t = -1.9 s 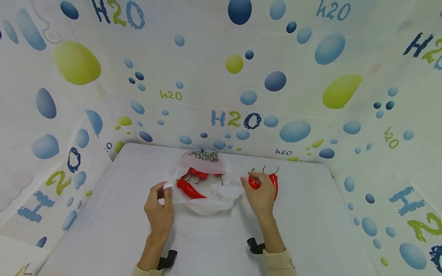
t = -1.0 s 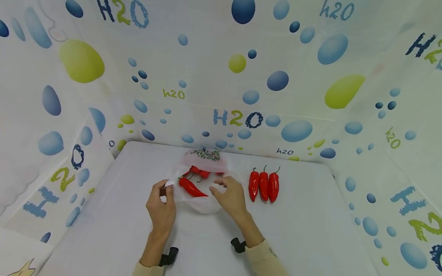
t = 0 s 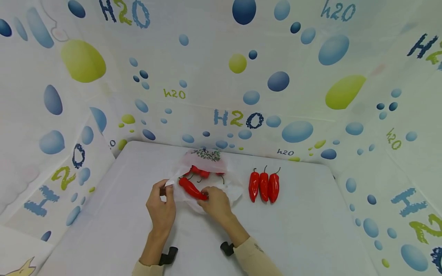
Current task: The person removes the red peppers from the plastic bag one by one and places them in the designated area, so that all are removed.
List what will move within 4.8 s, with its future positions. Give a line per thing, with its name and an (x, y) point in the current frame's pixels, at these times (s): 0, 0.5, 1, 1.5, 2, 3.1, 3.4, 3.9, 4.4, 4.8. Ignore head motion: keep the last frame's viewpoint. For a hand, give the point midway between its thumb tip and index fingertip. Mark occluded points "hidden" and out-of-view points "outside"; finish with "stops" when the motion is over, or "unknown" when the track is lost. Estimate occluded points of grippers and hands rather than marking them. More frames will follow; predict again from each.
red pepper: (192, 189) (192, 189) (194, 187) (196, 185) (199, 185) (221, 183) (237, 178) (266, 179) (282, 182) (285, 185)
right hand: (194, 197) (194, 197) (196, 195) (199, 193) (201, 192) (222, 193) (237, 191) (264, 190) (278, 192) (280, 195)

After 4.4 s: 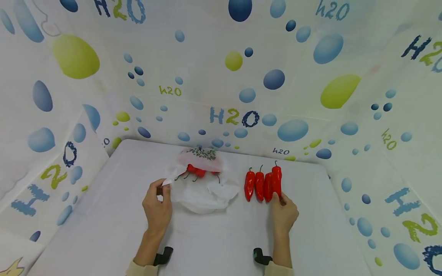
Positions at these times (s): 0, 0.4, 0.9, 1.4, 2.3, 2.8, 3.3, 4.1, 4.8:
right hand: (273, 192) (275, 194) (275, 196) (273, 195) (277, 197) (266, 180) (232, 177) (205, 178) (208, 172)

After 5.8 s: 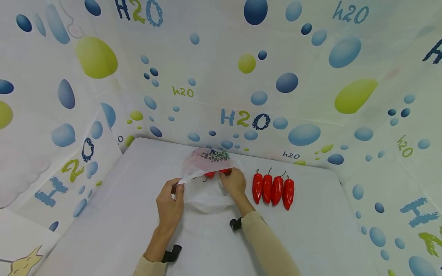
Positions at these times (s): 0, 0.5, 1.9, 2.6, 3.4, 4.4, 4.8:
red pepper: (224, 169) (224, 170) (225, 165) (231, 166) (242, 173) (261, 183) (267, 189)
right hand: (218, 173) (218, 173) (221, 169) (227, 175) (238, 182) (257, 194) (263, 199)

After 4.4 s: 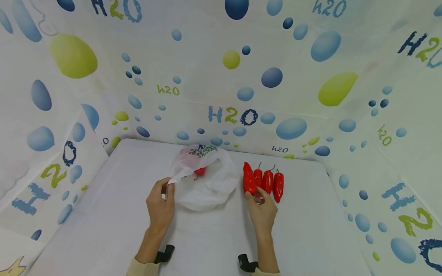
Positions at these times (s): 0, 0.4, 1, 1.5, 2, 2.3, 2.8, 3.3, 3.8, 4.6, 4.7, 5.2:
red pepper: (249, 179) (256, 184) (265, 193) (272, 197) (275, 200) stops
right hand: (247, 189) (253, 194) (261, 201) (268, 207) (271, 210) (270, 212) (272, 212) (274, 208) (269, 200) (231, 182) (226, 182) (214, 179)

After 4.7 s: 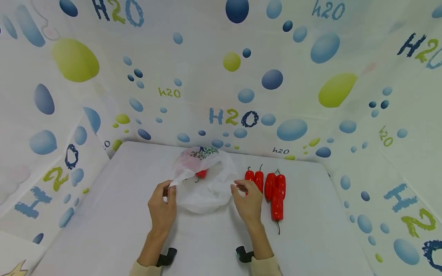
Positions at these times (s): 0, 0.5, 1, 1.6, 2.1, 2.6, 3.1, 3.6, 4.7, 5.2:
red pepper: (202, 172) (202, 172) (202, 172) (202, 172) (202, 170) (202, 170) (203, 169) (204, 168) (213, 167) (218, 169)
right hand: (228, 184) (216, 181) (208, 178) (201, 176) (198, 173) (198, 173) (199, 176) (201, 174) (210, 172) (215, 177)

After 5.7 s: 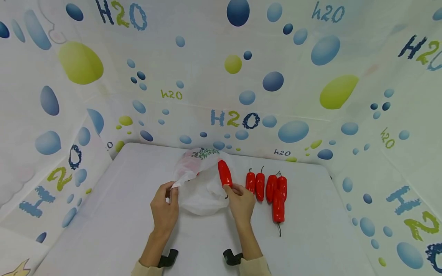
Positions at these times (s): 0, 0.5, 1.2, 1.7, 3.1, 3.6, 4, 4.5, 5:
red pepper: (225, 174) (235, 179) (252, 187) (261, 194) (267, 206) (263, 205) stops
right hand: (223, 184) (233, 190) (249, 199) (258, 205) (264, 217) (266, 207) (248, 193) (224, 182) (212, 177)

